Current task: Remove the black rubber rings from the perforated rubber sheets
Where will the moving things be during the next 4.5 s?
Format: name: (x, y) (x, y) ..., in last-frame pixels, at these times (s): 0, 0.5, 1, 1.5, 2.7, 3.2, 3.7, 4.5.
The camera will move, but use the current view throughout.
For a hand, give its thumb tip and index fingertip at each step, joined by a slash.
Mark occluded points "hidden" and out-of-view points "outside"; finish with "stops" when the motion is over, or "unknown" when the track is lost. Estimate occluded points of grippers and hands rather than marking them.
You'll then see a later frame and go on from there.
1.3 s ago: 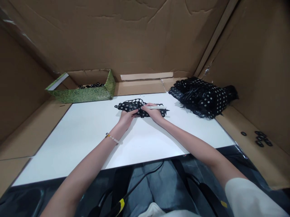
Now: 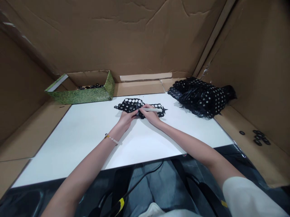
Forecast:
left hand: (139, 110)/(136, 109) (135, 107)/(133, 106) (138, 111)/(136, 109) (138, 110)/(136, 108) (138, 109)/(133, 105) (135, 105)/(134, 106) unknown

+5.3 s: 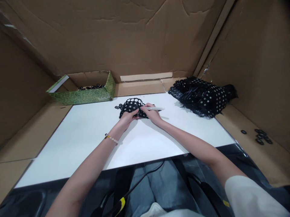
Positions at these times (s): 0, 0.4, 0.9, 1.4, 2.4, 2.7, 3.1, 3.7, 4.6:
black perforated rubber sheet: (135, 107) (134, 108) (134, 109) (133, 109) (131, 108) (127, 103) (129, 105) (133, 104) (134, 104)
left hand: (140, 110)/(138, 110) (139, 112)/(136, 110) (139, 112)/(136, 110) (138, 111)/(136, 110) (137, 109)/(135, 109) (129, 103)/(126, 103) (131, 104)/(128, 104) (139, 108)/(135, 105) (140, 108)/(137, 105)

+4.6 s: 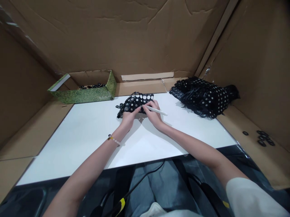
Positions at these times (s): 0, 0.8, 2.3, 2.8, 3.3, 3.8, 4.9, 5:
black perforated rubber sheet: (135, 103) (134, 105) (130, 103) (130, 103) (132, 104) (129, 103) (129, 107) (128, 107)
white pen-shaped tool: (155, 110) (159, 107) (158, 107) (158, 108) (156, 109) (161, 105) (158, 107) (159, 107)
left hand: (141, 108)/(138, 105) (142, 108)/(137, 109) (139, 106)/(135, 108) (140, 107)/(133, 111) (142, 108)/(136, 112) (135, 104)/(133, 104) (138, 105)/(137, 107) (138, 105)/(137, 108)
right hand: (144, 106)/(145, 108) (145, 105)/(146, 108) (144, 105)/(146, 109) (144, 106)/(146, 109) (143, 106)/(145, 109) (147, 102)/(150, 104) (143, 104)/(146, 107) (143, 104)/(146, 107)

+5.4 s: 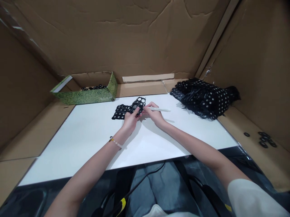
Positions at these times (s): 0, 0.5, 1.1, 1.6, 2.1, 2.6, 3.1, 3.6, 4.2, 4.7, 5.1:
black perforated rubber sheet: (130, 108) (130, 109) (130, 107) (130, 108) (131, 108) (130, 102) (132, 106) (131, 106) (131, 110) (131, 105) (130, 105)
white pen-shaped tool: (158, 109) (156, 110) (159, 107) (157, 110) (156, 110) (165, 104) (163, 105) (163, 105) (162, 103) (164, 102) (163, 104)
left hand: (140, 107)/(138, 111) (143, 108)/(142, 111) (141, 107)/(139, 110) (142, 109)/(140, 110) (142, 108)/(138, 110) (140, 109)/(135, 112) (136, 109)/(132, 111) (144, 111)/(139, 106) (148, 114)/(147, 107) (133, 102)/(133, 110) (138, 105)/(136, 108)
right hand: (144, 107)/(146, 109) (144, 106)/(147, 109) (144, 105)/(148, 107) (144, 107)/(146, 109) (144, 106)/(146, 109) (150, 99)/(154, 102) stops

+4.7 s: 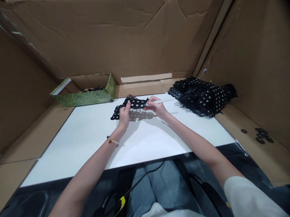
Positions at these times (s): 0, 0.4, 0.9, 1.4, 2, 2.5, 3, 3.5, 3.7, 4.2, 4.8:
white pen-shaped tool: (161, 101) (161, 104) (158, 106) (155, 109) (155, 109) (159, 105) (160, 106) (159, 105) (159, 105) (159, 106) (161, 103)
left hand: (131, 103)/(131, 110) (136, 105)/(135, 108) (139, 107)/(137, 109) (140, 108)/(137, 111) (139, 107)/(135, 112) (141, 116)/(137, 109) (142, 115)/(137, 106) (139, 116)/(138, 106) (138, 117)/(137, 106) (138, 113)/(136, 108) (134, 106)/(131, 106)
right hand: (146, 103)/(151, 103) (147, 101)/(151, 104) (143, 105)/(147, 108) (143, 107)/(145, 110) (143, 106)/(146, 109) (145, 103)/(148, 105) (145, 102)/(149, 105) (145, 103)/(148, 105) (145, 103)/(148, 105) (144, 103)/(148, 105) (145, 103)/(150, 105)

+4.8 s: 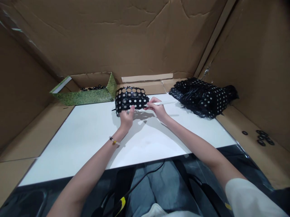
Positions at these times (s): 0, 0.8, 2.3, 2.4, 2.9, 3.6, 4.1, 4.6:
black perforated rubber sheet: (130, 99) (131, 103) (129, 109) (129, 109) (130, 106) (130, 109) stops
white pen-shaped tool: (162, 103) (158, 105) (155, 109) (156, 108) (157, 106) (157, 107) stops
left hand: (135, 106)/(131, 106) (139, 107)/(133, 103) (139, 110)/(138, 111) stops
right hand: (146, 103)/(151, 105) (144, 104)/(147, 106) (143, 108)/(145, 110) stops

